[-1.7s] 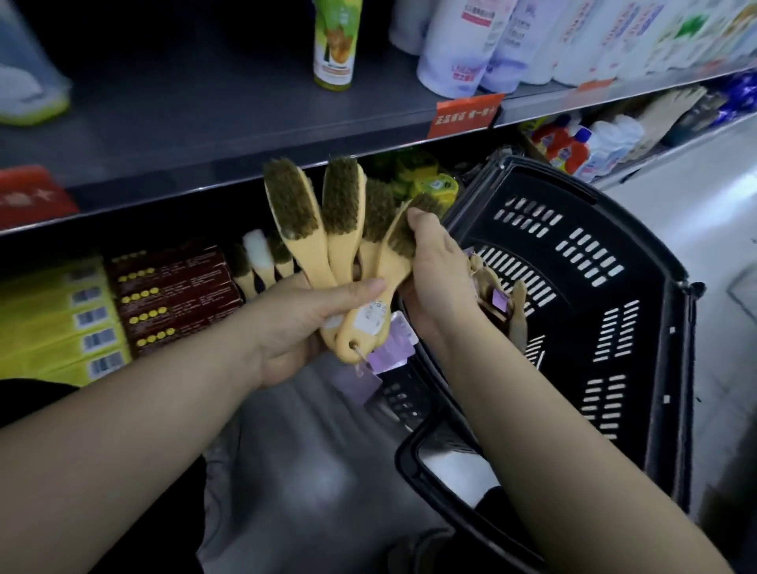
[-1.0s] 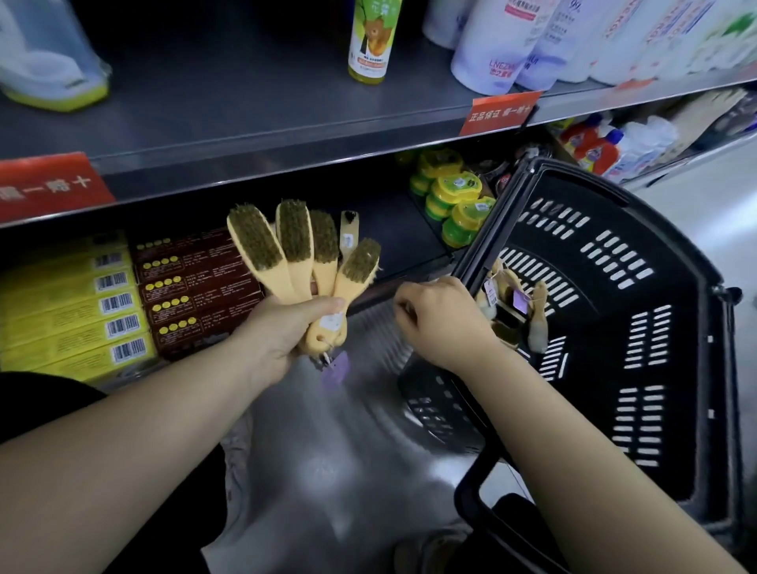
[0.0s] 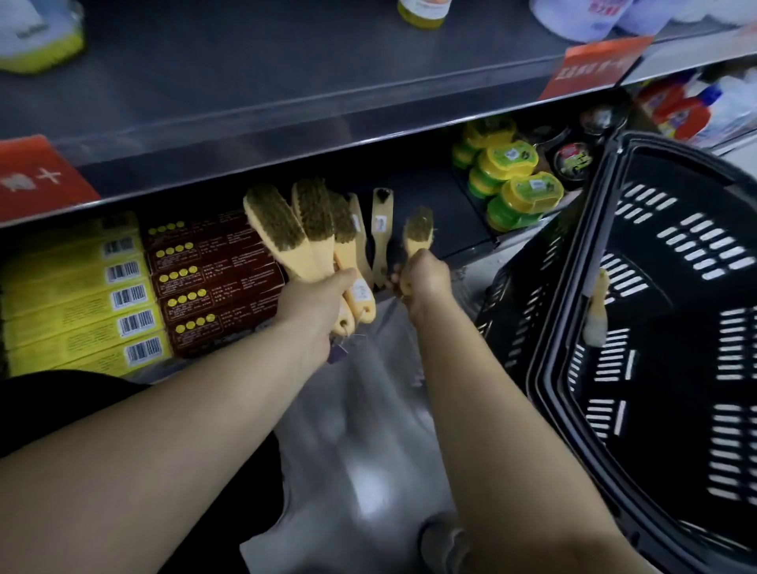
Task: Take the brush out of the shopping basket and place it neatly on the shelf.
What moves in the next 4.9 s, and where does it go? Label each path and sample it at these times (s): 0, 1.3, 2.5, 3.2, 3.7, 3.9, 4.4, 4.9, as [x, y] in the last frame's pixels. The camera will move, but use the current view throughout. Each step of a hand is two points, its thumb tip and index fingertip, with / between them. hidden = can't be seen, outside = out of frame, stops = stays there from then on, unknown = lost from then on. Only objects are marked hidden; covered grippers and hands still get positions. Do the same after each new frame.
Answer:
wooden shoe brush: [416, 243] [402, 221] stops
wooden shoe brush: [349, 258] [371, 250] [420, 218] stops
wooden shoe brush: [322, 246] [350, 236] [370, 227] [438, 213] stops
wooden shoe brush: [296, 254] [326, 238] [340, 227] [350, 225] [358, 219] [364, 220] [461, 203] [459, 201]
left hand: [353, 268]/[344, 272] [372, 255]/[369, 261] [373, 235]/[372, 238] [359, 247]/[371, 233] [380, 234]/[378, 228] [381, 234]/[381, 230] [373, 238]/[383, 233] [403, 236]/[415, 235]
right hand: [413, 264]/[398, 261] [377, 275]/[364, 258] [384, 234]/[368, 251] [440, 233]/[435, 230] [402, 235]/[389, 238] [378, 265]/[370, 249] [465, 227]/[463, 225] [461, 214]/[470, 202]

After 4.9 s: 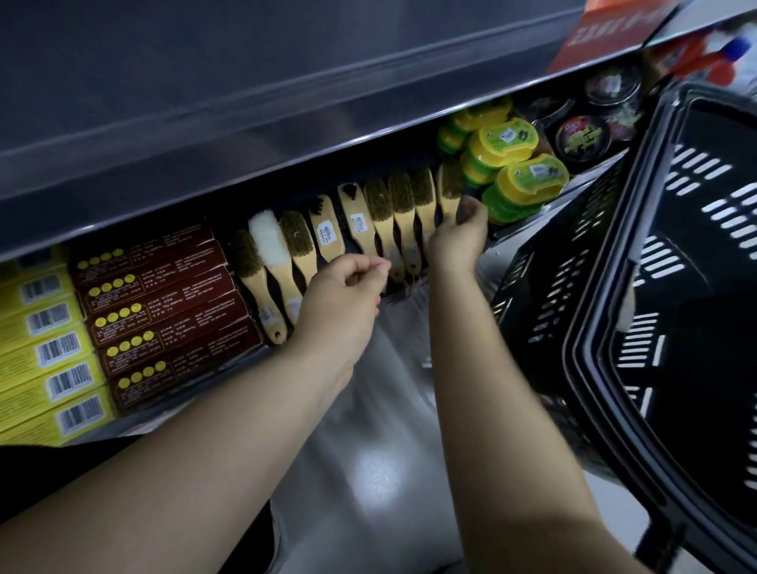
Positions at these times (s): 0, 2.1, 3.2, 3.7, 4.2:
black shopping basket: [651, 314] [680, 402] [663, 382] stops
wooden shoe brush: [450, 201] [497, 201] stops
double-sided wooden brush: hidden [640, 314] [620, 223] stops
left hand: [381, 259]/[395, 258] [676, 304]/[659, 301] [608, 251]/[645, 238] [611, 254]/[649, 247] [630, 257]/[653, 231]
right hand: [453, 215]/[462, 199] [643, 358]/[657, 355] unknown

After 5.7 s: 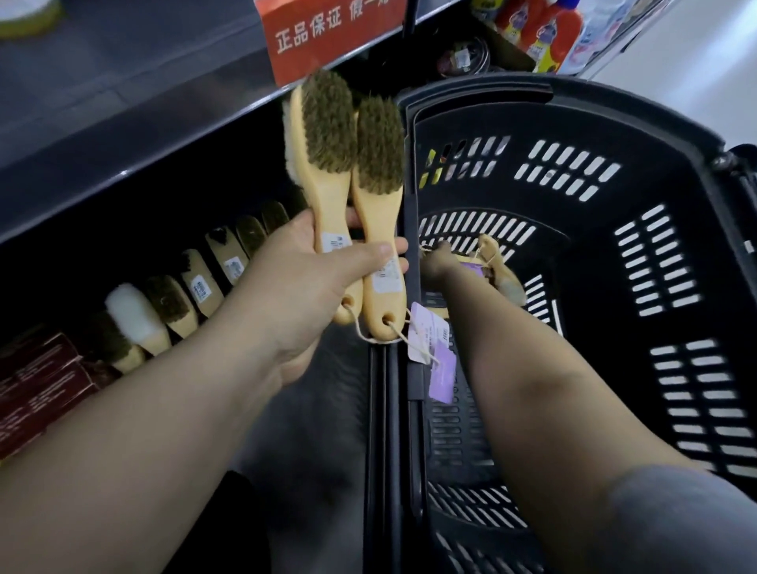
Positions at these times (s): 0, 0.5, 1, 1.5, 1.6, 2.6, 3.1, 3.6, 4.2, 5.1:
double-sided wooden brush: [326, 189] [335, 190] [373, 220] [375, 230] [376, 226] [376, 243] [348, 232] [354, 234] [369, 270] outside
double-sided wooden brush: [380, 215] [386, 217] [424, 244] [425, 253] [427, 251] [423, 253] [389, 228] [394, 229] [414, 261] outside
double-sided wooden brush: hidden [492, 275] [484, 400] [476, 439] [486, 436] hidden [458, 280] [462, 287] [539, 434] hidden
double-sided wooden brush: hidden hidden hidden hidden [499, 556] [499, 556] [499, 556] [610, 477] [750, 378] [148, 369]
left hand: [385, 248]/[380, 214] [391, 252]/[390, 216] [425, 289]/[432, 259] [423, 296]/[433, 272] [424, 296]/[438, 272] [470, 284]/[458, 264] [431, 300]/[417, 273] [433, 323]/[410, 262] [452, 351]/[445, 305] [5, 477]/outside
right hand: [417, 243]/[427, 252] [463, 307]/[478, 279] [497, 365]/[476, 337] [482, 442]/[499, 446] [487, 460]/[507, 456] [449, 375]/[446, 406] [461, 356]/[461, 359] [454, 380]/[462, 371] outside/[644, 189] [153, 382]/[130, 391]

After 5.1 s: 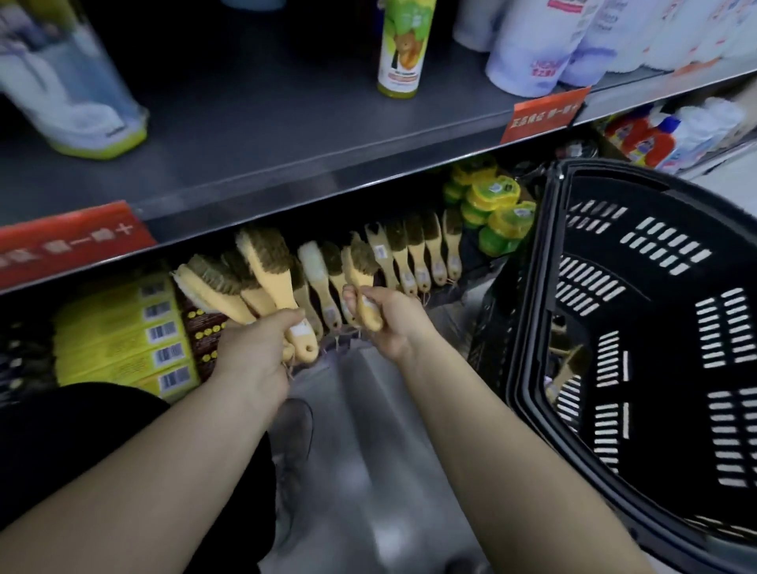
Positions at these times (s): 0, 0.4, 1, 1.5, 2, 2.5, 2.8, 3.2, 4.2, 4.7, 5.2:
double-sided wooden brush: [225, 302] [208, 289] [231, 287] [251, 288] [224, 292] [256, 286] [276, 287] [296, 285] [343, 274] [383, 262] [365, 262]
double-sided wooden brush: [254, 296] [239, 286] [257, 282] [276, 284] [255, 284] [285, 282] [309, 283] [361, 267] [357, 276] stops
double-sided wooden brush: [277, 286] [264, 278] [280, 277] [300, 278] [333, 271] [319, 278] [324, 271] stops
double-sided wooden brush: [363, 282] [305, 284] hidden hidden [293, 278] stops
left hand: [301, 307]/[280, 299] [288, 293]/[257, 287] [303, 289]/[275, 286] [320, 307]/[301, 286] [279, 302]/[263, 290] [299, 302]/[291, 289] [320, 307]/[306, 288] [322, 294]/[325, 302] [344, 287]/[340, 273] [365, 254]/[362, 225] [349, 281]/[342, 252]
right hand: [359, 292]/[349, 291] [313, 303]/[314, 297] [309, 312]/[313, 303] [306, 297]/[303, 304] [337, 290]/[330, 279] [330, 282]/[330, 282] [305, 296]/[309, 309] [368, 287]/[357, 276] [346, 290]/[332, 295] [387, 276]/[382, 277] [373, 272]/[374, 268]

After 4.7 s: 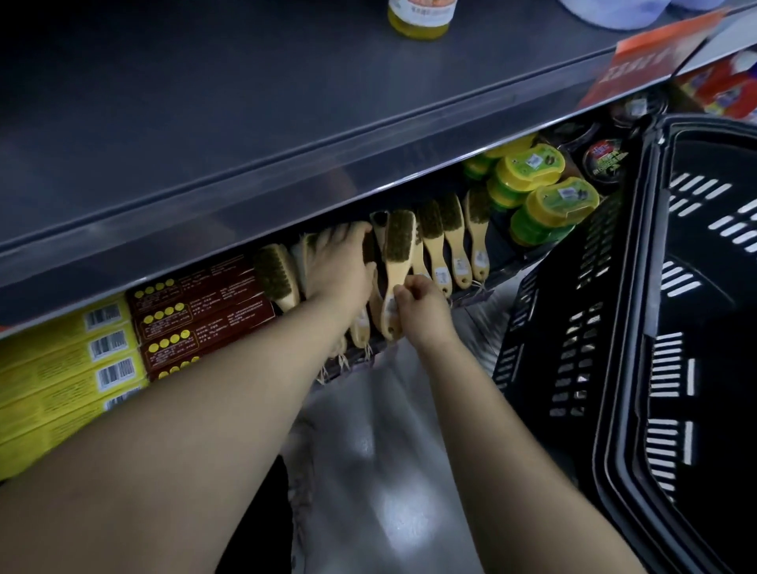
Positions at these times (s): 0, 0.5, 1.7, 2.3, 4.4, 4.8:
black shopping basket: [656, 331] [656, 331] outside [737, 385] outside outside
double-sided wooden brush: [396, 270] [372, 265] [384, 272] stops
double-sided wooden brush: hidden hidden [657, 432] [620, 377] [640, 333] [709, 339]
double-sided wooden brush: hidden hidden hidden [700, 318] [568, 333] [745, 339]
left hand: [372, 258]/[367, 221] [353, 291]/[344, 253] outside [722, 385]/[673, 378] [652, 369]/[679, 350] [689, 353]/[742, 358]
right hand: [401, 286]/[396, 287] [383, 278]/[384, 270] [645, 416]/[636, 412] [582, 382]/[605, 382] [560, 341]/[557, 343] [733, 372]/[706, 360]

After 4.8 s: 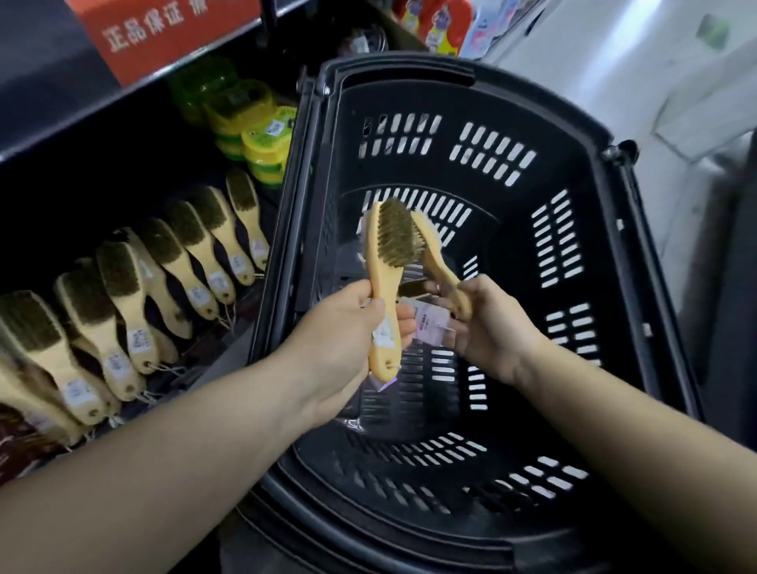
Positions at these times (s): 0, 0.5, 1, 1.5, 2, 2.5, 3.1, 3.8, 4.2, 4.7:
double-sided wooden brush: [386, 282] [388, 269] [385, 270] [373, 269] [358, 257] [345, 273] [362, 268] [352, 270] [345, 263] [345, 259]
double-sided wooden brush: [438, 263] [453, 252] [416, 269] [403, 264] [380, 258] [367, 265] [390, 268] [379, 266] [375, 253] [375, 251]
pointed wooden brush with black tuft: hidden hidden hidden hidden hidden [393, 255] [422, 271] [419, 287] [414, 275] [420, 276]
double-sided wooden brush: [413, 289] hidden hidden hidden hidden hidden hidden hidden [416, 297] [407, 309]
left hand: [381, 299]/[407, 292] [374, 279]/[402, 266] [378, 276]/[419, 284] [377, 281]/[412, 269] [393, 262]/[404, 267] [388, 305]/[390, 282] [407, 310]/[409, 304] [416, 321]/[405, 296] [401, 311]/[389, 278] [396, 310]/[384, 277]
right hand: [448, 292]/[426, 289] [444, 310]/[401, 314] [405, 325]/[386, 310] [396, 314]/[381, 307] [384, 301]/[388, 309] [388, 262]/[398, 265] [409, 301]/[406, 301] [418, 352]/[414, 345] [425, 311]/[425, 277] [415, 320]/[419, 298]

